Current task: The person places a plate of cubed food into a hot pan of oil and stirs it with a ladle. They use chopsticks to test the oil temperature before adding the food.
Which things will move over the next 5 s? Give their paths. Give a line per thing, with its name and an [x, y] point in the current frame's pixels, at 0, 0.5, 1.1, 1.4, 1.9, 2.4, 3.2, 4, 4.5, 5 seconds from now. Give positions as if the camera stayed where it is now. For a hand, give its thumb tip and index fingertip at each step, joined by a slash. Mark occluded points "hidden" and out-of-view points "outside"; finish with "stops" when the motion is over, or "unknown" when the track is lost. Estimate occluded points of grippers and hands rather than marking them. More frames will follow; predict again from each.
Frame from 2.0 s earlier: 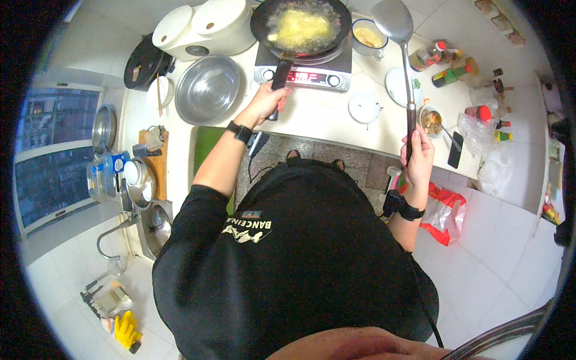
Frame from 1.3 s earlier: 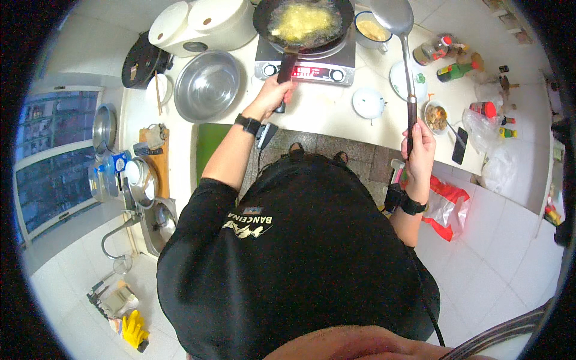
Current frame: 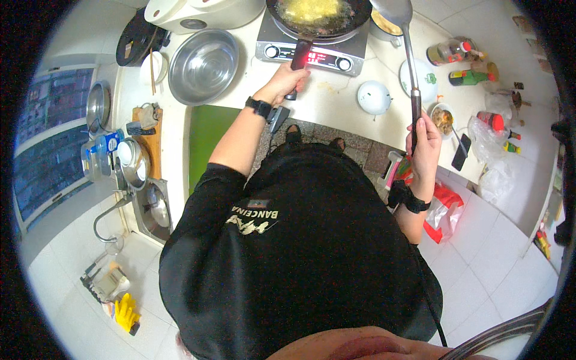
black wok with handle: [318, 13] [316, 13] [317, 12] [320, 8] [325, 11] [326, 11] [317, 30] stops
long metal spatula with dark handle: [410, 59] [382, 41] [379, 45] [379, 43] [386, 46] [388, 43] [402, 76] [408, 66] [409, 56] [387, 39]
left hand: [310, 72]/[304, 74] [304, 72]/[298, 76] [301, 73]/[297, 74] [313, 72]/[309, 72] [312, 74]/[305, 77] [306, 71]/[302, 72] [274, 57]/[276, 46] [263, 45]/[257, 34] [430, 265]/[449, 246] [301, 74]/[275, 56]
right hand: [420, 119]/[415, 107] [407, 98]/[407, 89] [401, 98]/[402, 90] [403, 98]/[403, 90] [406, 100]/[407, 92] [406, 100]/[406, 91] [408, 124]/[408, 115] [416, 123]/[417, 114] [427, 101]/[422, 93] [412, 86]/[414, 74]

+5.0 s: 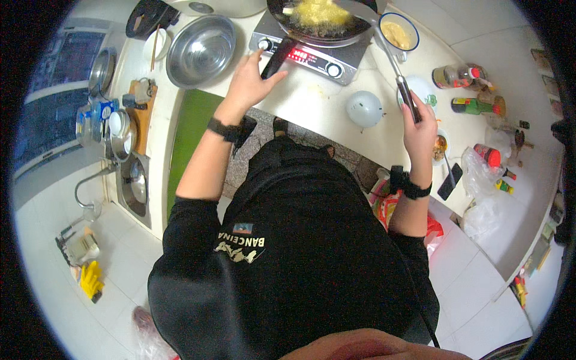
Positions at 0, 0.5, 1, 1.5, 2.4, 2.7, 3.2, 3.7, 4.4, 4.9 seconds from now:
black wok with handle: [321, 14] [314, 5] [313, 5] [316, 5] [318, 5] [318, 5] [320, 7] [315, 6] [315, 2] [326, 2]
long metal spatula with dark handle: [387, 49] [323, 8] [329, 9] [338, 16] [326, 16] [321, 15] [348, 9] [382, 24] [388, 27] [392, 27]
left hand: [287, 72]/[267, 50] [295, 63]/[304, 71] [295, 62]/[298, 69] [293, 59]/[299, 69] [290, 57]/[297, 69] [289, 57]/[301, 68] [288, 54]/[295, 66] [289, 63]/[279, 71] [283, 64]/[275, 68] [293, 59]/[283, 65]
right hand: [405, 103]/[411, 91] [361, 37]/[360, 22] [377, 32]/[372, 18] [385, 49]/[383, 34] [364, 22]/[358, 17] [357, 20]/[351, 15] [390, 42]/[391, 29] [397, 78]/[409, 70] [395, 82]/[405, 77] [396, 85]/[406, 82]

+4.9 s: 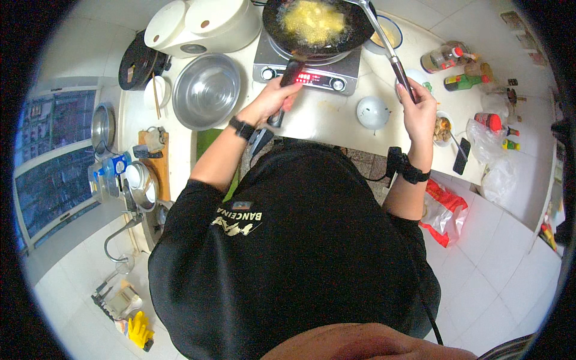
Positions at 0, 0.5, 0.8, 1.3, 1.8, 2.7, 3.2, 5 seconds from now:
long metal spatula with dark handle: [380, 34] [378, 38] [380, 37] [377, 27] [378, 10] [393, 22] [386, 33] [378, 33]
right hand: [397, 87]/[403, 81] [394, 87]/[397, 83] [392, 82]/[386, 84] [403, 55]/[406, 59] [408, 20]/[413, 18] [418, 60]/[420, 52] [408, 71]/[411, 62] [398, 71]/[403, 62]

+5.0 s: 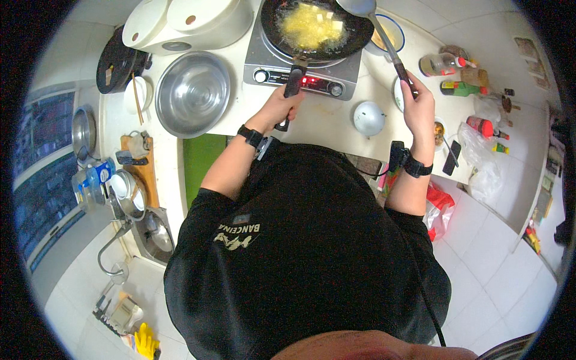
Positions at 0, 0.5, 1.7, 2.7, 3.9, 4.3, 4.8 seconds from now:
black wok with handle: [316, 27] [313, 31] [312, 26] [310, 32] [314, 27] [310, 34] [310, 37]
long metal spatula with dark handle: [385, 40] [398, 51] [386, 46] [401, 59] [396, 55] [399, 51] [400, 53]
left hand: [304, 95]/[298, 99] [288, 94]/[280, 98] [296, 94]/[288, 101] [289, 110]/[276, 104] [295, 107]/[284, 100] [287, 116]/[276, 112] [288, 122]/[277, 119]
right hand: [403, 82]/[407, 72] [409, 94]/[415, 85] [403, 96]/[408, 86] [408, 107]/[413, 97] [407, 101]/[411, 91] stops

